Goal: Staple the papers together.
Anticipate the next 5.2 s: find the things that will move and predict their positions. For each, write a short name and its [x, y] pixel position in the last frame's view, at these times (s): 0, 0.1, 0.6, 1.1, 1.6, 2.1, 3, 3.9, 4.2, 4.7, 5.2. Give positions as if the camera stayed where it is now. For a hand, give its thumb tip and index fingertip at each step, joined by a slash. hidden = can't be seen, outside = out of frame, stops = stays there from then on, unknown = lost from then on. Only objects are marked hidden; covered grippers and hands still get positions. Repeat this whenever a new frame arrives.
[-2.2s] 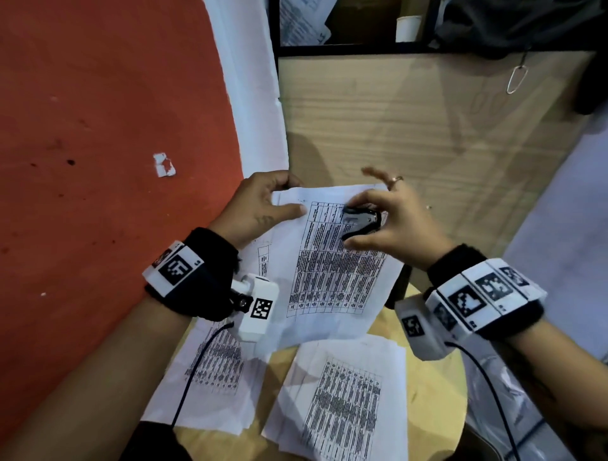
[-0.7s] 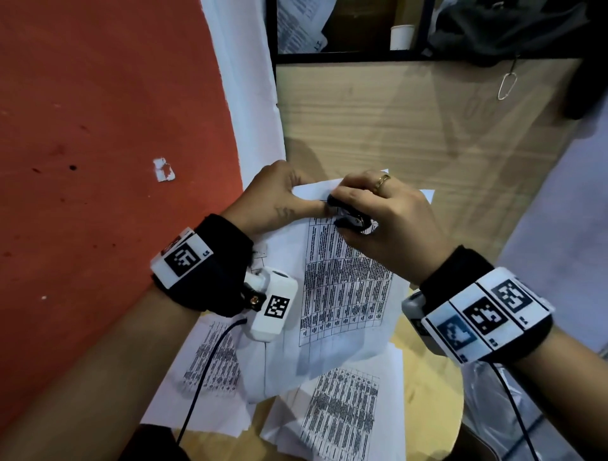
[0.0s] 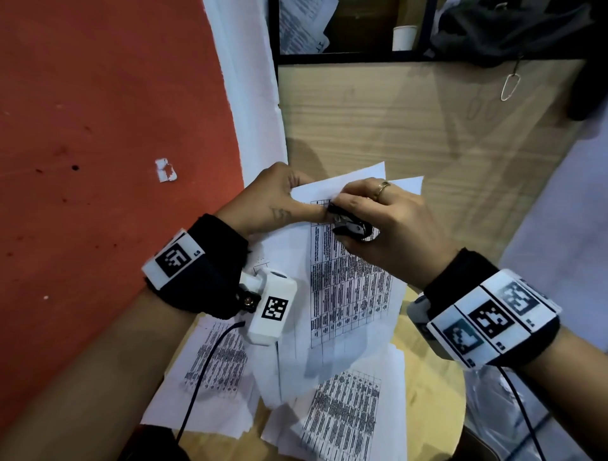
small black and silver stapler: [350, 221] [349, 221] [348, 218] [344, 221] [343, 223] [346, 228] [374, 199] [362, 190] [354, 198] [336, 217] [380, 246]
printed sheets with dark table: [331, 283] [330, 284] [325, 283] [319, 291] [321, 292] [321, 291] [327, 273] [323, 266] [336, 262] [330, 263] [318, 262]
left hand: [340, 219]/[325, 213] [340, 217]/[322, 215] [332, 222]/[320, 220] [328, 224]/[320, 220] [332, 229]/[324, 224] [328, 231]/[334, 227] [317, 219]/[320, 216] [339, 216]/[335, 219] [336, 201]/[319, 220] [334, 203]/[335, 215] [316, 209]/[311, 213]
right hand: [342, 231]/[334, 201] [341, 232]/[333, 201] [341, 230]/[332, 198] [339, 222]/[327, 203] [338, 223]/[330, 212] [335, 228]/[329, 216] [341, 194]/[350, 171] [330, 214]/[353, 189] [333, 202]/[351, 175] [337, 214]/[339, 188] [374, 257]/[375, 242]

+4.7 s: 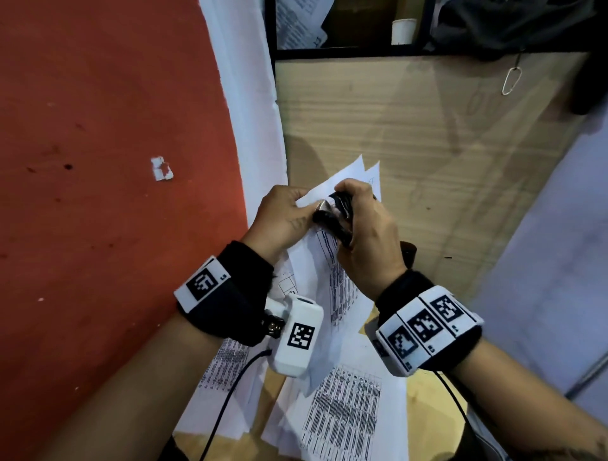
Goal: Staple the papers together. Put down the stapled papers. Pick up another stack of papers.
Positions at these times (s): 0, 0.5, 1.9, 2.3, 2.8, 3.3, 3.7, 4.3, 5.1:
small black and silver stapler: [334, 217] [380, 245] [382, 204] [367, 290] [357, 399] [352, 402] [352, 404] [391, 336] [358, 256]
printed sheets with dark table: [328, 266] [314, 264] [286, 249] [229, 298] [222, 359] [216, 378] stops
printed sheets with dark table: [342, 409] [342, 409] [342, 409] [342, 409] [342, 409] [347, 397] [346, 398] [340, 366] [330, 292]
left hand: [332, 202]/[334, 214] [314, 208]/[309, 212] [252, 243]/[247, 249] [197, 291]/[197, 277] [194, 340]/[180, 323] [328, 353]/[314, 346] [324, 351]/[318, 353] [309, 314]/[305, 309] [328, 250]/[315, 218]
right hand: [336, 213]/[337, 187] [374, 257]/[375, 241] [343, 219]/[352, 210] [346, 284]/[362, 286] [340, 399]/[357, 402] [334, 397]/[353, 401] [335, 405]/[353, 401] [379, 336]/[388, 327] [341, 288]/[333, 249]

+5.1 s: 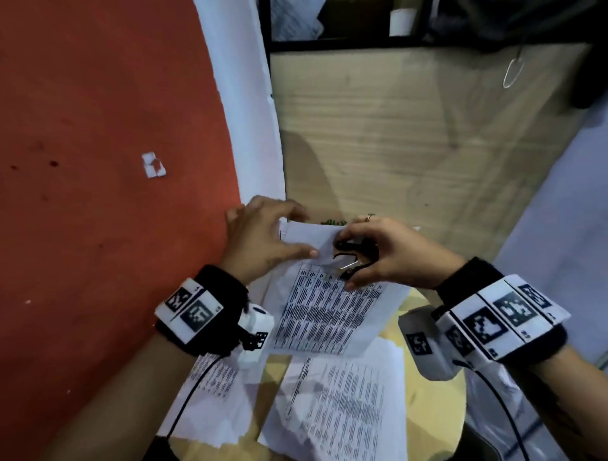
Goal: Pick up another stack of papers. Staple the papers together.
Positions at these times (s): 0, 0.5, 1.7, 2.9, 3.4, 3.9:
small black and silver stapler: [356, 257] [371, 224] [340, 229] [357, 205] [360, 217] [358, 243]
printed sheets with dark table: [328, 295] [338, 280] [333, 317] [351, 285] [338, 262] [322, 268]
left hand: [325, 251]/[311, 218] [323, 226]/[310, 230] [333, 221]/[327, 217] [330, 206]/[331, 195] [330, 205]/[317, 211] [308, 203]/[294, 193]
right hand: [339, 290]/[330, 250] [339, 254]/[349, 209] [328, 234]/[323, 212] [321, 219]/[339, 192] [329, 221]/[347, 206] [335, 260]/[349, 235]

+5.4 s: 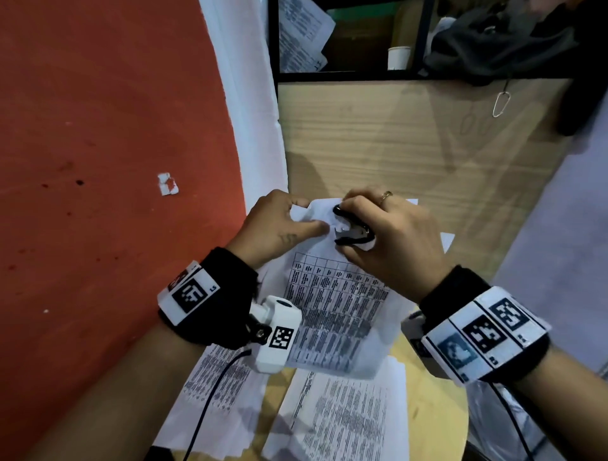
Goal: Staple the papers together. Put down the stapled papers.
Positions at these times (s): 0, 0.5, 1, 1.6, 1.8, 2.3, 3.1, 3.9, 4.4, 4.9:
small black and silver stapler: [353, 228] [340, 229] [338, 230] [357, 220] [358, 218] [377, 253] [395, 246] [361, 361] [376, 418] [376, 418]
printed sheets with dark table: [337, 293] [329, 301] [325, 300] [340, 291] [327, 283] [314, 262] [324, 259] [223, 341] [226, 376] [227, 368]
printed sheets with faint table and header strip: [342, 418] [342, 418] [342, 418] [342, 418] [342, 418] [342, 418] [342, 418] [342, 418] [342, 418] [353, 354]
left hand: [336, 225]/[323, 217] [339, 221]/[321, 219] [336, 220]/[323, 220] [340, 219]/[322, 205] [330, 205]/[314, 213] [305, 202]/[289, 196] [196, 195]/[224, 210] [185, 325]/[177, 322] [199, 342]/[183, 337] [333, 377]/[312, 375]
right hand: [342, 243]/[341, 215] [334, 235]/[332, 220] [332, 229]/[337, 223] [330, 234]/[341, 210] [330, 231]/[343, 208] [346, 270]/[360, 242] [397, 270]/[383, 238] [353, 364]/[357, 360] [367, 416]/[369, 415] [369, 420]/[371, 416]

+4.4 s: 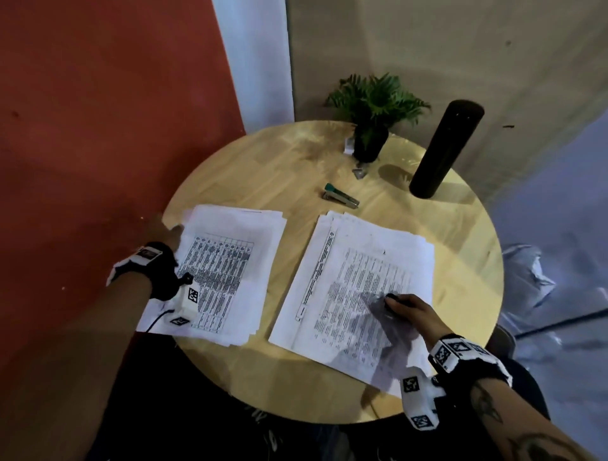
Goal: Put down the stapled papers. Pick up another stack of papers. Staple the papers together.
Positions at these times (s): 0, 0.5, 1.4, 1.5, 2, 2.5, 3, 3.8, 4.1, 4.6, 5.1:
small black and silver stapler: [397, 304] [398, 305] [425, 253] [432, 242] [440, 174] [514, 70] hidden hidden hidden hidden hidden
printed sheets with faint table and header strip: [359, 299] [375, 298] [375, 281] [379, 277] [395, 213] hidden hidden hidden hidden hidden hidden
left hand: [183, 226]/[162, 220] [347, 260]/[323, 256] [334, 234]/[328, 227] [334, 230]/[330, 224] [331, 188]/[334, 187] [397, 30]/outside unknown
right hand: [387, 302]/[388, 300] [389, 307]/[391, 302] [417, 259]/[427, 248] [423, 249]/[433, 235] [406, 207]/[414, 154] [438, 153]/[438, 34] unknown

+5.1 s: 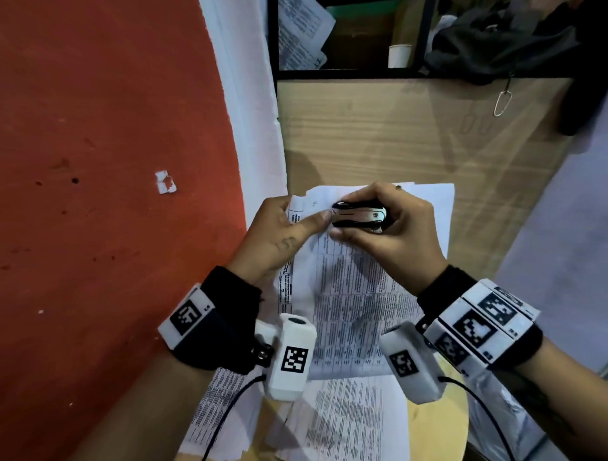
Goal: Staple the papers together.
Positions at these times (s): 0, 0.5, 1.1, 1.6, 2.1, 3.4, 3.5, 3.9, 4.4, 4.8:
small black and silver stapler: [359, 216] [374, 213] [359, 236] [354, 232] [355, 239] [333, 231] [333, 232] [341, 224] [345, 217] [346, 215]
printed sheets with faint table and header strip: [350, 287] [343, 252] [314, 275] [320, 272] [323, 278] [320, 301] [319, 304] [325, 296] [327, 277] [324, 282]
left hand: [335, 213]/[336, 205] [325, 196]/[323, 201] [307, 217]/[298, 216] [312, 233]/[298, 169] [324, 225]/[307, 226] [332, 229]/[311, 231] [326, 236]/[319, 232] [326, 232]/[329, 224] [320, 221]/[325, 214] [322, 218]/[325, 216]
right hand: [329, 230]/[342, 204] [342, 213]/[365, 198] [341, 260]/[340, 225] [340, 264]/[336, 233] [342, 272]/[335, 237] [320, 233]/[322, 217] [320, 233]/[325, 219] [322, 230]/[329, 213] [318, 230]/[328, 206] [321, 234]/[328, 206]

